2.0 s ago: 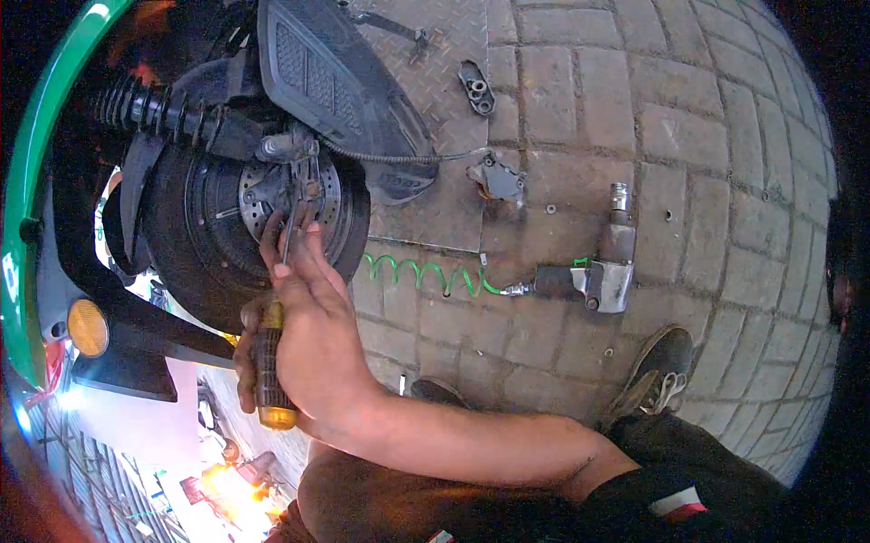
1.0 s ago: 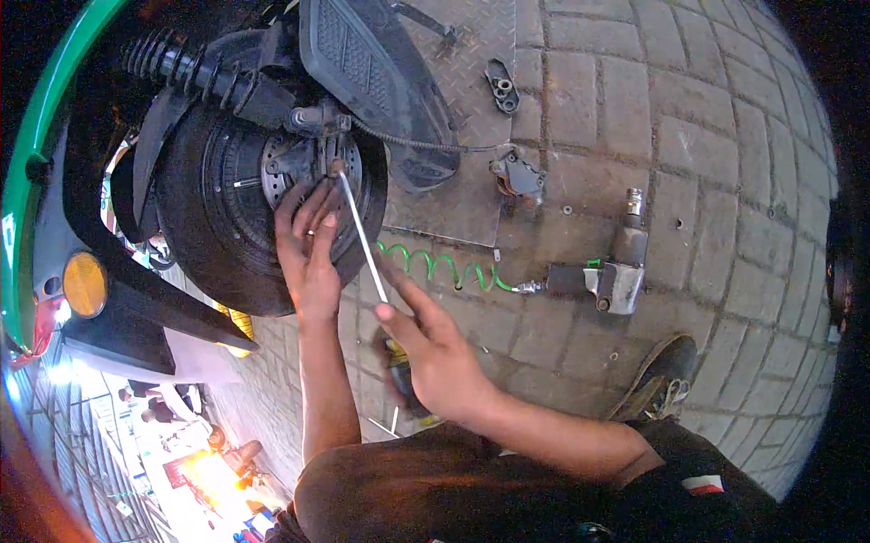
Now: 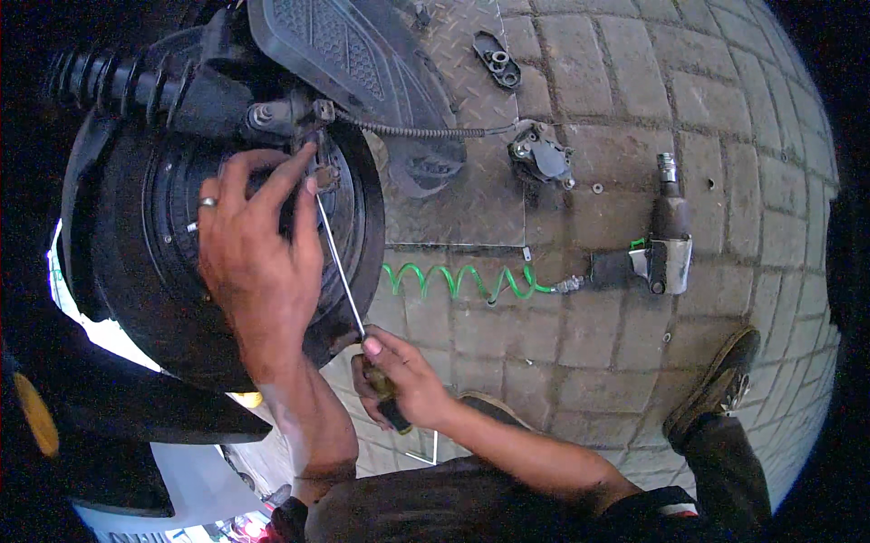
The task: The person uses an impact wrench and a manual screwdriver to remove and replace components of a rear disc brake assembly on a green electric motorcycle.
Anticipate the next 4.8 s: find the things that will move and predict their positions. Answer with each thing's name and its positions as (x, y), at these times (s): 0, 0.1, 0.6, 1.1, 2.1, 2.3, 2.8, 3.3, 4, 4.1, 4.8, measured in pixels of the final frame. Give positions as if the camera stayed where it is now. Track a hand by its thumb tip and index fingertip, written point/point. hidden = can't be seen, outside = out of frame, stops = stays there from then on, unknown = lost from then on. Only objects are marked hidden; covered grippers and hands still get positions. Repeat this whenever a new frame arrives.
flathead screwdriver with yellow and black handle: (360, 327) (381, 328) (397, 313) (403, 307) (418, 262) (408, 255) (382, 253) (415, 220) (444, 223) (448, 224) (482, 229)
left hand: (297, 185)/(298, 150) (300, 182)/(303, 152) (297, 176)/(300, 147) (301, 172)/(306, 144) (300, 172)/(306, 145) (296, 172)/(302, 145) (298, 174)/(306, 146) (297, 178)/(303, 148) (350, 241)/(318, 204) (348, 242)/(318, 204) (389, 248)/(329, 195)
right hand: (370, 339)/(345, 343) (399, 333)/(367, 349) (403, 321)/(386, 335) (405, 319)/(398, 342) (432, 278)/(438, 279) (418, 266)/(427, 278) (390, 264)/(391, 281) (430, 227)/(459, 254) (350, 198)/(352, 110) (347, 197)/(350, 119) (356, 181)/(355, 123)

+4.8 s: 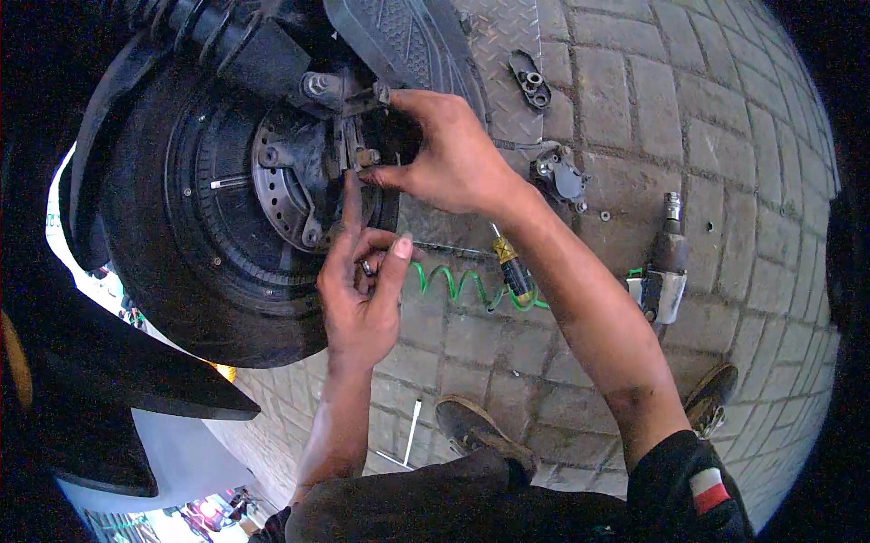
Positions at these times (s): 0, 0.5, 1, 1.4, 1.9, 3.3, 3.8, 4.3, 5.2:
flathead screwdriver with yellow and black handle: (498, 236) (491, 238) (542, 285) (491, 282) (452, 319) (319, 350) (478, 325) (302, 360) (277, 328)
left hand: (406, 242)/(350, 182) (409, 239)/(361, 180) (390, 236)/(352, 177) (394, 235)/(359, 177) (390, 234)/(357, 181) (380, 240)/(347, 193) (394, 238)/(359, 181) (367, 246)/(340, 203) (380, 247)/(345, 196)
right hand: (379, 172)/(387, 116) (504, 279)/(524, 246) (596, 317)/(583, 283) (526, 335)/(517, 291) (511, 327)/(436, 310) (323, 369)/(304, 318) (522, 297)/(467, 349) (327, 361)/(315, 311) (259, 361)/(286, 305)

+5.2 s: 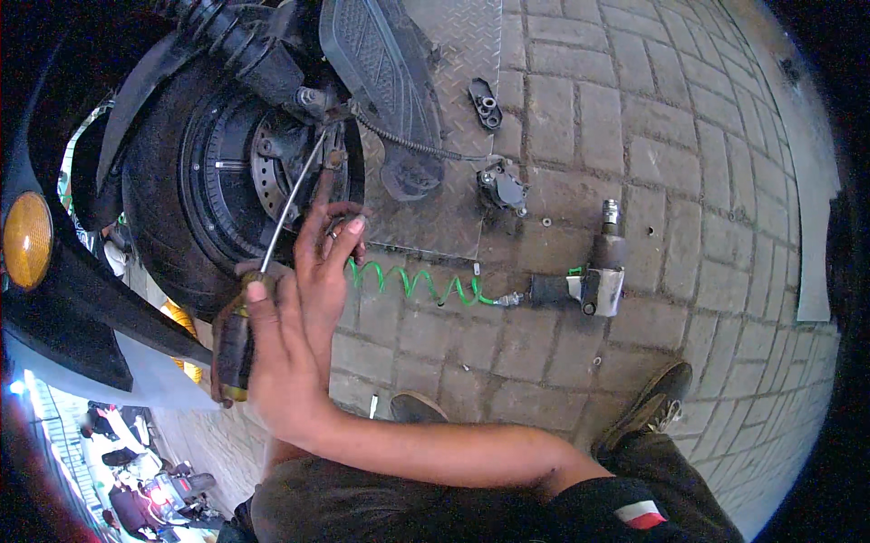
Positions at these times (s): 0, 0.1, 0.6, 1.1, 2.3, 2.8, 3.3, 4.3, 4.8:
flathead screwdriver with yellow and black handle: (262, 271) (266, 258) (416, 317) (388, 307) (336, 257) (358, 272) (367, 276) (372, 284) (365, 288)
left hand: (355, 223)/(331, 180) (369, 213)/(344, 165) (363, 216)/(351, 175) (337, 189)/(323, 149) (341, 225)/(327, 195) (362, 248)/(352, 208) (373, 256)/(361, 213) (374, 262)/(374, 240) (364, 258)/(366, 234)
right hand: (240, 305)/(269, 266) (235, 312)/(268, 256) (415, 357)/(412, 334) (395, 340)/(396, 312) (339, 298)/(343, 282) (356, 302)/(358, 301) (366, 301)/(383, 281) (370, 312)/(368, 317) (359, 317)/(358, 296)

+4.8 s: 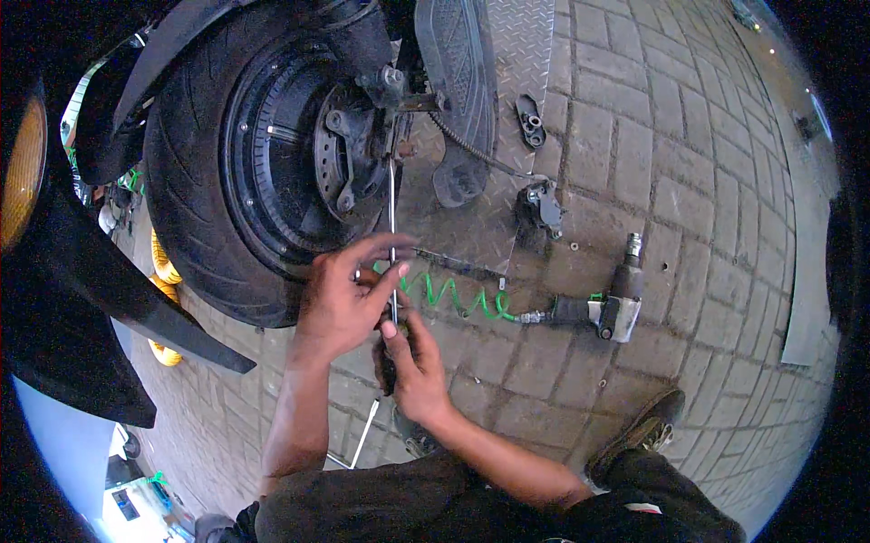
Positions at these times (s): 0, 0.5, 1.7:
flathead screwdriver with yellow and black handle: (394, 296) (402, 294) (506, 269)
right hand: (388, 325)/(383, 302) (393, 324)/(388, 315) (524, 286)/(522, 273)

